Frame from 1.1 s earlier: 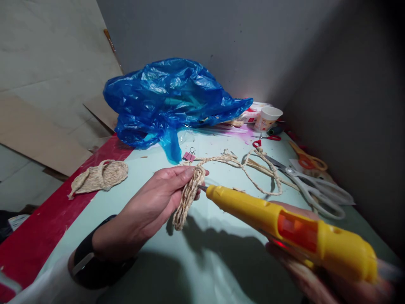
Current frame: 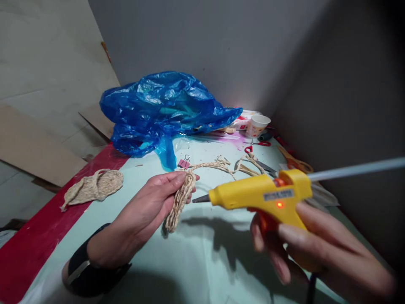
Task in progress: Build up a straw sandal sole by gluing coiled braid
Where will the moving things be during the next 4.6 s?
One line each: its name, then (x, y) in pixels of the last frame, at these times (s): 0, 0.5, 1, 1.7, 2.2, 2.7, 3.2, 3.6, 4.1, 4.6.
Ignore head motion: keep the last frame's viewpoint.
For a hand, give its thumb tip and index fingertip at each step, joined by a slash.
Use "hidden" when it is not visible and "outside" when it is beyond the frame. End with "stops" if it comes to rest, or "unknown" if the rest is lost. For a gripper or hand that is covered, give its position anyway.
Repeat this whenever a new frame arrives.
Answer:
coiled straw sole with trailing braid: (180, 202) (181, 183) (187, 197) (180, 206) (177, 204) (179, 211) (179, 214) (178, 212) (179, 211) (181, 204)
left hand: (192, 176)/(198, 177) (188, 175)/(195, 169) (205, 191)/(217, 193) (200, 186)/(208, 186) (198, 181)/(201, 176) (198, 185)/(200, 189) (193, 184)/(194, 190) (188, 182)/(189, 184) (185, 180)/(186, 183) (180, 175)/(187, 177)

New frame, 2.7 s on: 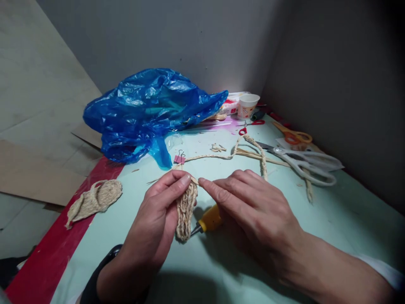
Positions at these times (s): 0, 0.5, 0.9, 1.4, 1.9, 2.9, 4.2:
coiled straw sole with trailing braid: (186, 208) (187, 211) (184, 209) (182, 209) (179, 203) (205, 188) (209, 177)
left hand: (191, 176)/(192, 180) (187, 177)/(187, 182) (182, 176)/(181, 177) (179, 175)/(178, 177) (172, 170)/(178, 171) (197, 175)/(199, 178) (156, 156)/(156, 158)
right hand: (217, 197)/(201, 181) (212, 196)/(200, 184) (207, 206)/(195, 189) (201, 215)/(189, 199) (198, 221)/(185, 197) (229, 198)/(200, 177) (219, 180)/(211, 169)

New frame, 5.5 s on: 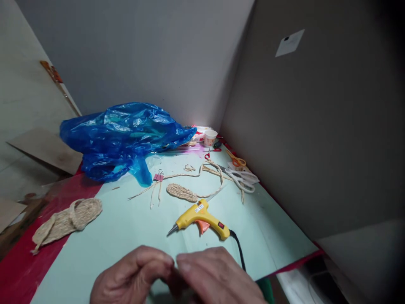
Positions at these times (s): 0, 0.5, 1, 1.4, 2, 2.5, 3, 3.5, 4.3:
coiled straw sole with trailing braid: (182, 193) (182, 193) (182, 193) (182, 193) (189, 189) (189, 185) (186, 198) (198, 206) (206, 221)

